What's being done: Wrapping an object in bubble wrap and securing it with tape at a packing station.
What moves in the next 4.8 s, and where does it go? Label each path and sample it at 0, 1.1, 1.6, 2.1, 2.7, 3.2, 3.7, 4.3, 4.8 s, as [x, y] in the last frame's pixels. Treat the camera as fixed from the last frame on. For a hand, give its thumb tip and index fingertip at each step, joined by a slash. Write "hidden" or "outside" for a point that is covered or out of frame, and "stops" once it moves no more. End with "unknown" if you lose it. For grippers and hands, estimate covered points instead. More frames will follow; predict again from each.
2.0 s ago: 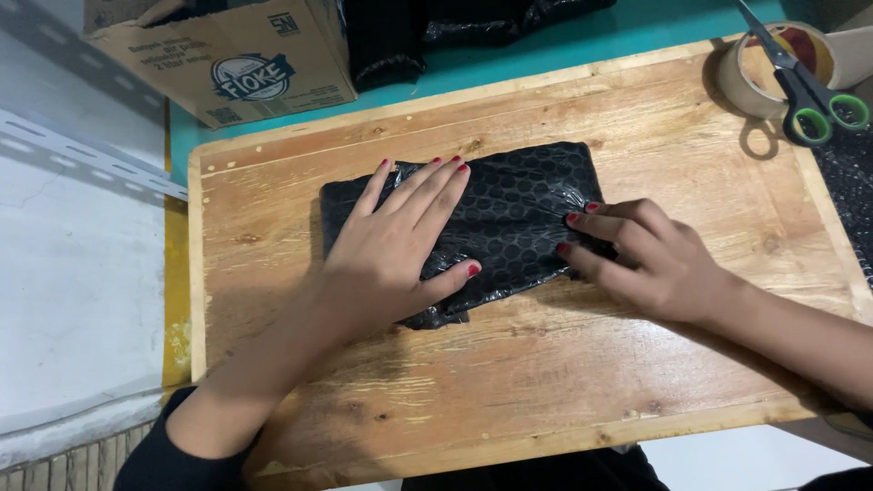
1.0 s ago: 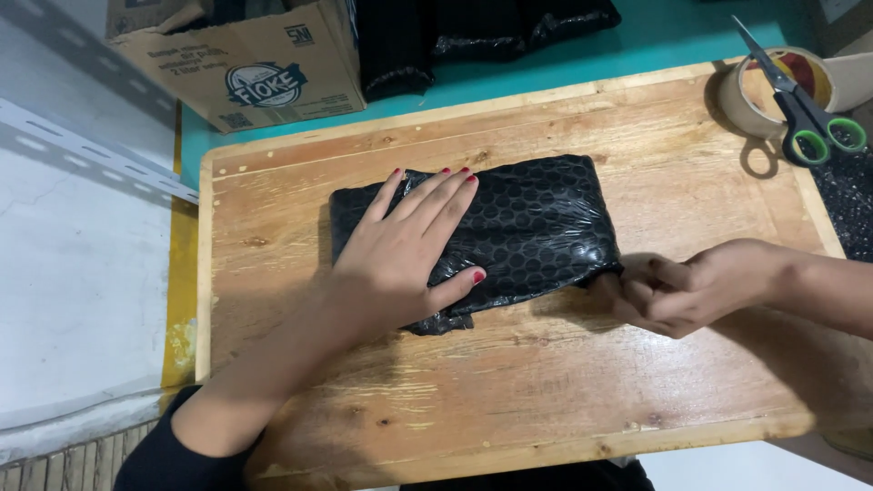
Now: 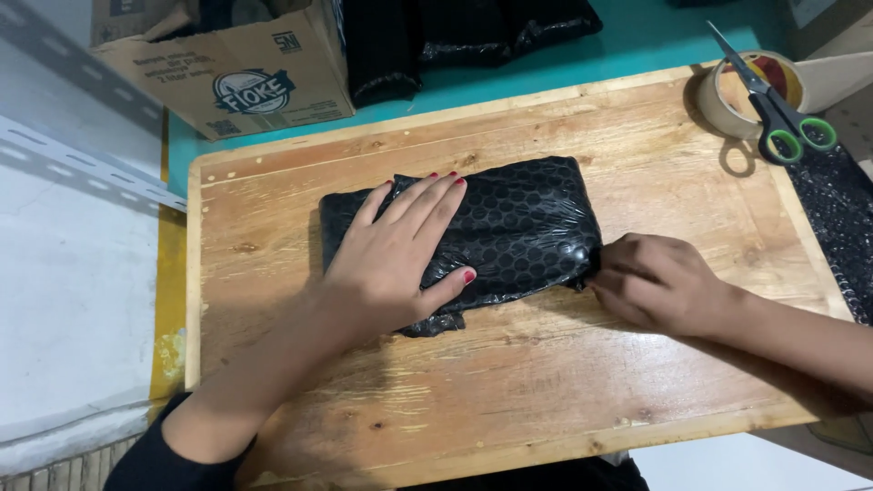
right hand: [596, 279]/[599, 277] [619, 247]/[576, 254] [590, 253]/[591, 211] [596, 241]/[591, 228] [590, 289]/[612, 260] [590, 260]/[590, 264] [586, 284]/[590, 288] [608, 318]/[606, 292] [604, 249]/[609, 253]

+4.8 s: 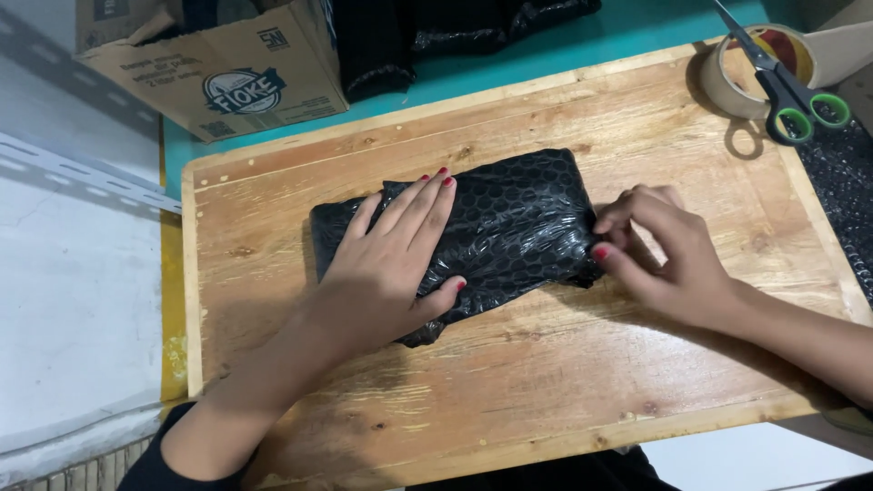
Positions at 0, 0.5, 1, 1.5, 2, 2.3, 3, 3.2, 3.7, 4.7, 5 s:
black bubble-wrapped package: [456, 241] [448, 251] [442, 254] [447, 254] [442, 249] [443, 249] [449, 249] [449, 250] [440, 257] [474, 321] [481, 314]
left hand: [462, 281]/[454, 185] [465, 290]/[444, 170] [451, 310]/[388, 145] [391, 314]/[372, 173] [426, 318]/[385, 174] [428, 317]/[386, 177] [428, 324]/[395, 187] [428, 325]/[369, 178] [394, 284]/[392, 177] [416, 279]/[431, 187] [377, 269]/[354, 199]
right hand: [603, 245]/[609, 249] [526, 308]/[519, 275] [459, 325]/[409, 180] [433, 187]/[428, 185] [435, 150]/[436, 165] [437, 132]/[431, 143] [410, 189]/[420, 188] [409, 199]/[419, 193] [406, 203]/[411, 193] [467, 236]/[479, 255] [474, 235]/[482, 241]

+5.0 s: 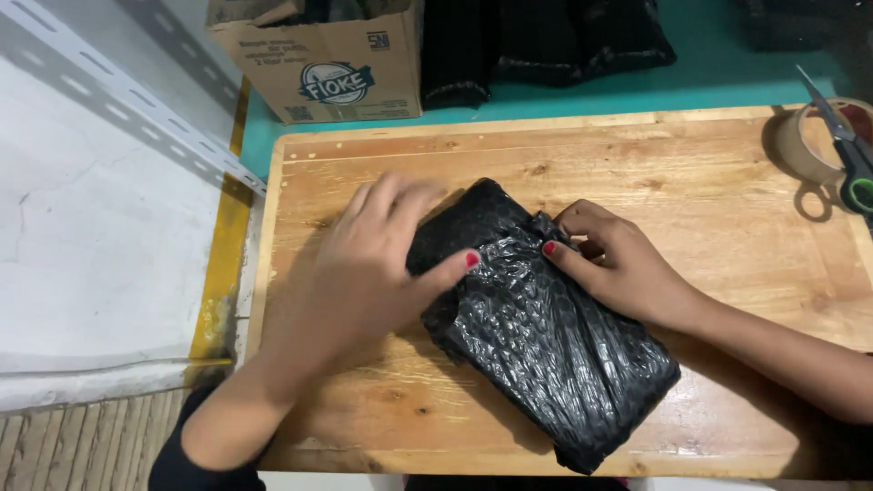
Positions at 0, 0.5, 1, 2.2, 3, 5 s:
black bubble-wrapped package: [543, 322] [543, 327] [529, 340] [527, 343] [517, 348] [496, 255]
left hand: [475, 256]/[456, 192] [505, 297]/[463, 256] [560, 416]/[543, 301] [514, 329]/[480, 258] [550, 422]/[530, 377] [523, 283]/[502, 266]
right hand: [548, 246]/[554, 253] [552, 251]/[557, 271] [554, 269]/[571, 302] [494, 279]/[490, 260] [489, 274]/[501, 267] outside

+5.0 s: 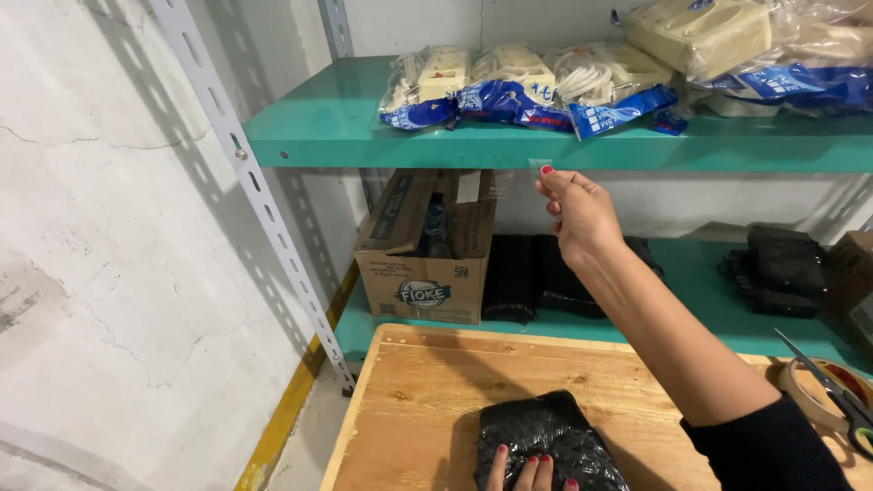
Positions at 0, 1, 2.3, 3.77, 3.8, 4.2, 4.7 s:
black bubble-wrapped package: [546, 450] outside outside stops
piece of clear tape: [540, 170] [532, 434] [541, 457] [550, 447] stops
left hand: [571, 483]/[551, 463] outside/[576, 479] outside/[574, 481] outside/[576, 479] outside/[576, 479] outside outside/[577, 486]
right hand: [543, 172]/[552, 181] [542, 430]/[548, 440] [539, 456]/[549, 447] [583, 423]/[576, 380] [586, 414]/[582, 373] outside/[546, 448] outside/[562, 437]

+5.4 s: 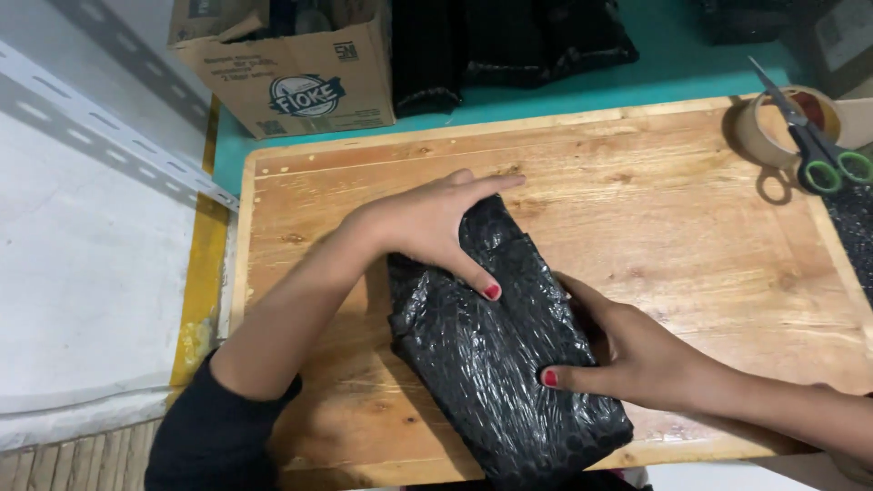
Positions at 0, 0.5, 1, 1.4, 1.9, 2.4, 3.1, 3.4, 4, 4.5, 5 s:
black bubble-wrapped package: [502, 344] [540, 254] [546, 248] [559, 219] [566, 236] stops
left hand: [494, 297]/[522, 177] [487, 295]/[432, 226] [491, 285]/[485, 253] [510, 264]/[495, 227] [536, 279]/[488, 265] [529, 270]/[521, 198] [529, 261]/[518, 177] [529, 252]/[520, 202] [545, 267]/[524, 204] stops
right hand: [546, 376]/[545, 271] [643, 280]/[594, 176] [581, 281]/[567, 192] [540, 278]/[552, 221] [538, 282]/[563, 254] [534, 273]/[569, 244] [538, 250]/[544, 220] [536, 252]/[550, 199] [543, 258]/[548, 212] stops

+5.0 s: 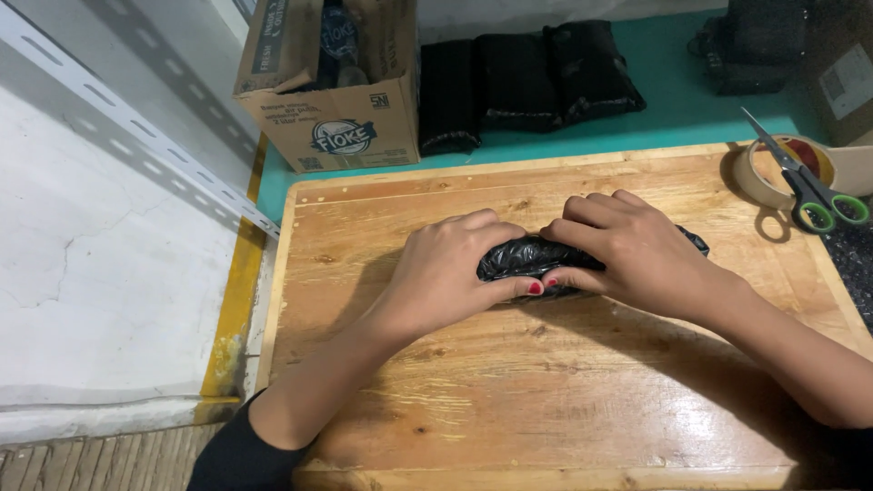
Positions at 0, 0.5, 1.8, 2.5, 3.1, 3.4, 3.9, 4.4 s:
black bubble-wrapped package: [565, 263] [564, 263] [564, 264] [564, 264] [566, 264] [553, 249] stops
left hand: [543, 285]/[529, 238] [541, 284]/[530, 239] [542, 285]/[529, 237] [541, 284]/[530, 237] [542, 289]/[533, 240] [536, 249]/[527, 212] [534, 239]/[525, 205] [529, 249]/[520, 209]
right hand: [547, 279]/[552, 245] [546, 281]/[549, 243] [546, 280]/[552, 243] [546, 281]/[551, 244] [547, 284]/[551, 244] [545, 246]/[539, 212] [557, 220]/[536, 205] [608, 245]/[574, 202]

